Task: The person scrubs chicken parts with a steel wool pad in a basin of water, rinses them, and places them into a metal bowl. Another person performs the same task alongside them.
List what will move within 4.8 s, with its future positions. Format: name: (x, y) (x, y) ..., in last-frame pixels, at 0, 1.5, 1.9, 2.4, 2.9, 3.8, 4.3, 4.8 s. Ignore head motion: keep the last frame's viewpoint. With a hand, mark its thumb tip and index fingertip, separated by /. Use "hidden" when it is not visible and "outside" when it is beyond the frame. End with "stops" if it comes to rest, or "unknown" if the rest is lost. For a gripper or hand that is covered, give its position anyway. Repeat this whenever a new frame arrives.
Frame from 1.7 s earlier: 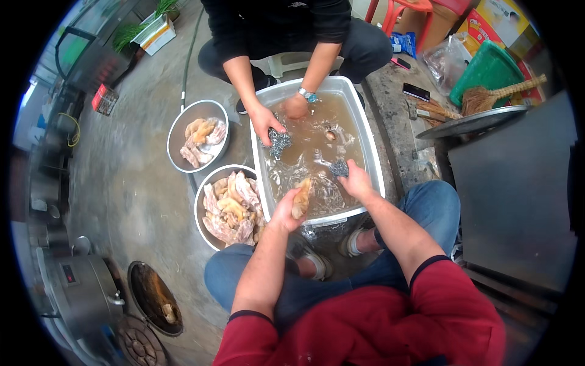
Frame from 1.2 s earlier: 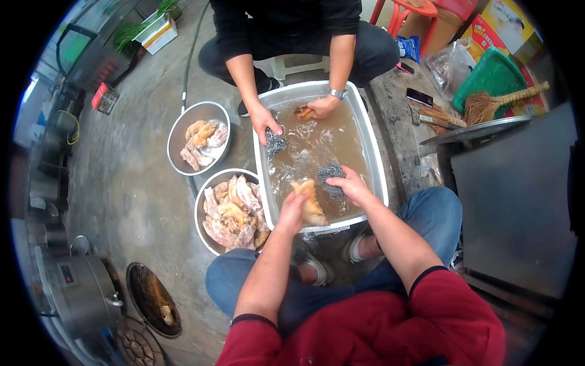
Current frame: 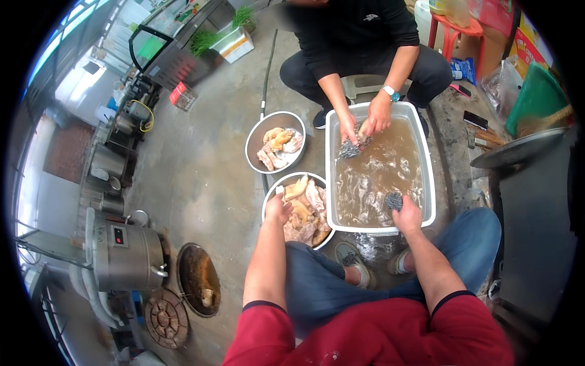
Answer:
steel wool pad: (393, 200) (399, 198) (390, 209) (384, 213) (387, 206) (390, 203) (384, 191) (377, 178)
golden-brown chicken piece: hidden hidden hidden hidden hidden (358, 187) (350, 192) (373, 201)
left hand: (280, 193)/(280, 195) (349, 195)/(351, 193) (369, 193)/(361, 195) (381, 203)/(372, 196) (374, 207)/(367, 201) (365, 196)/(366, 189) (332, 185)/(356, 186) (359, 186)/(373, 192)
right hand: (396, 210)/(403, 201) (395, 207)/(406, 200) (393, 219)/(400, 205) (387, 223)/(394, 208) (388, 214)/(398, 202) (391, 211)/(401, 199) (392, 212)/(394, 196) (372, 184)/(382, 176)

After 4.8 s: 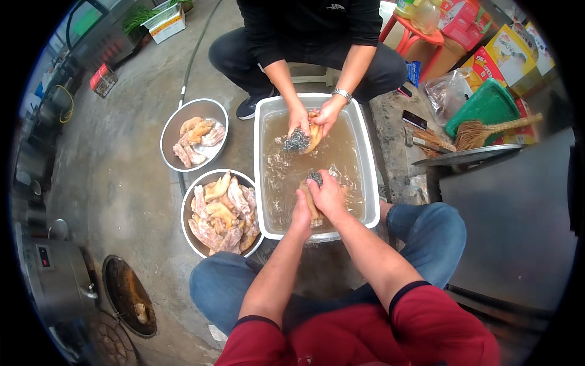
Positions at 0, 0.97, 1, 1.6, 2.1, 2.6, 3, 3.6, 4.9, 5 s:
steel wool pad: (314, 178) (330, 215) (331, 210) (317, 190) (326, 185) (337, 203) (322, 188) (330, 182) (319, 188) (322, 185)
left hand: (295, 188)/(307, 193) (314, 208)/(312, 203) (314, 209)/(310, 203) (310, 215)/(308, 199) (307, 221)/(311, 202) (306, 216)/(311, 196) (305, 218)/(310, 201) (313, 220)/(309, 206) (320, 214)/(317, 204) (323, 217)/(320, 206)
right hand: (309, 186)/(319, 176) (331, 211)/(335, 202) (328, 213)/(333, 204) (313, 195)/(323, 184) (320, 184)/(324, 176) (334, 205)/(336, 196) (318, 194)/(320, 182) (323, 182)/(330, 177) (314, 194)/(316, 186) (317, 193)/(321, 184)

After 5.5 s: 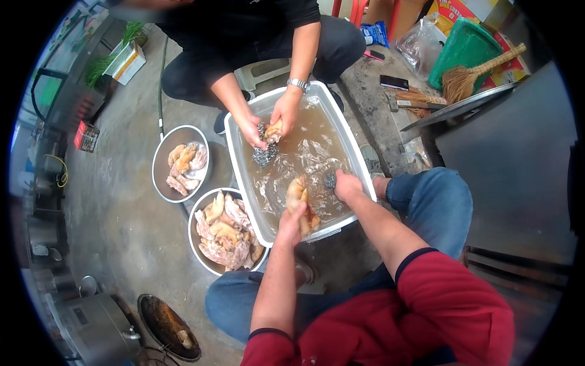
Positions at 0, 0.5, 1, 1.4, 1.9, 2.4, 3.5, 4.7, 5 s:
steel wool pad: (331, 180) (298, 186) (308, 183) (304, 185) (311, 185) (333, 183) (318, 178) (323, 184) (303, 186)
golden-brown chicken piece: (300, 203) (312, 223) (306, 218) (307, 220) (308, 218) (304, 202) (302, 195) (296, 205) (301, 204)
left hand: (307, 207)/(308, 202) (311, 207)/(307, 196) (304, 207)/(309, 203) (308, 211)/(312, 210) (309, 210)/(316, 197) (311, 208)/(305, 192) (316, 205)/(299, 196) (282, 197)/(288, 192) (285, 194)/(291, 190)
right hand: (338, 188)/(341, 177) (300, 197)/(296, 181) (308, 195)/(306, 175) (310, 198)/(307, 178) (319, 195)/(313, 175) (341, 188)/(340, 176) (313, 182)/(314, 177) (319, 189)/(320, 184) (298, 193)/(305, 186)

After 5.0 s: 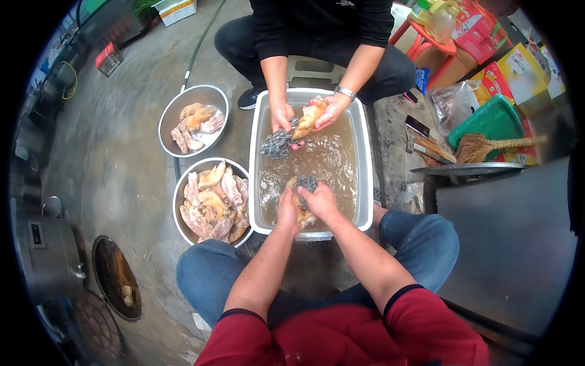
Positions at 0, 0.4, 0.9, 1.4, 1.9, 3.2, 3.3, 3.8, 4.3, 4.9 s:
steel wool pad: (306, 187) (300, 197) (305, 196) (309, 196) (308, 190) (330, 199) (333, 195) (324, 211) (307, 197) (335, 182)
golden-brown chicken piece: (299, 203) (292, 190) (294, 185) (292, 189) (291, 198) (296, 197) (288, 198) (280, 205) (284, 196) (295, 201)
left hand: (288, 188)/(293, 187) (284, 186)/(291, 183) (287, 186)/(291, 184) (286, 187)/(292, 184) (284, 189)/(293, 190) (289, 194)/(290, 187) (285, 195)/(289, 188) (275, 200)/(269, 194) (290, 197)/(288, 191) (290, 199)/(285, 192)
right hand: (300, 192)/(308, 188) (296, 206)/(305, 198) (302, 204)/(303, 197) (305, 201)/(311, 198) (303, 199)/(309, 198) (331, 208)/(337, 199) (334, 204)/(340, 196) (324, 215)/(326, 206) (296, 203)/(307, 193) (331, 189)/(342, 185)

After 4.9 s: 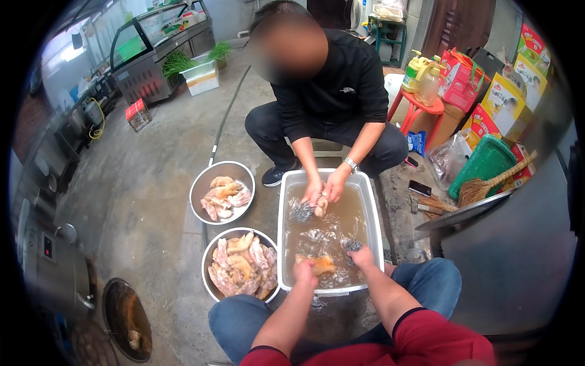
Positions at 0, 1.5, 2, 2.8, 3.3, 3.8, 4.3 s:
steel wool pad: (352, 247) (333, 254) (344, 240) (344, 257) (332, 251) (348, 245) (340, 252)
right hand: (349, 253)/(358, 249) (327, 259)/(336, 251) (341, 239)/(342, 235) (338, 259)/(341, 255) (324, 251)/(327, 252) (343, 247)/(343, 245) (332, 255)/(338, 250)

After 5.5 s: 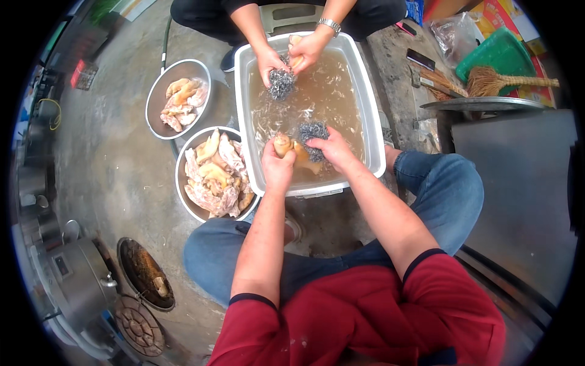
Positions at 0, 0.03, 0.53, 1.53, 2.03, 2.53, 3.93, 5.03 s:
steel wool pad: (314, 136) (314, 134) (302, 138) (328, 148) (327, 157) (332, 161) (326, 167) (330, 126)
golden-brown chicken piece: (294, 151) (295, 151) (287, 149) (192, 172) (171, 182) (200, 185) (187, 189) (187, 189)
left hand: (290, 150)/(282, 138) (290, 151)/(282, 138) (296, 154)/(288, 140) (174, 179)/(172, 176) (157, 187)/(156, 185) (197, 202)/(199, 201) (317, 153)/(302, 155) (315, 142)/(311, 138)
right hand: (307, 142)/(308, 129) (307, 141)/(308, 127) (302, 147)/(306, 131) (331, 157)/(339, 142) (333, 166)/(337, 152) (337, 170)/(339, 155) (334, 178)/(337, 163) (329, 127)/(323, 128)

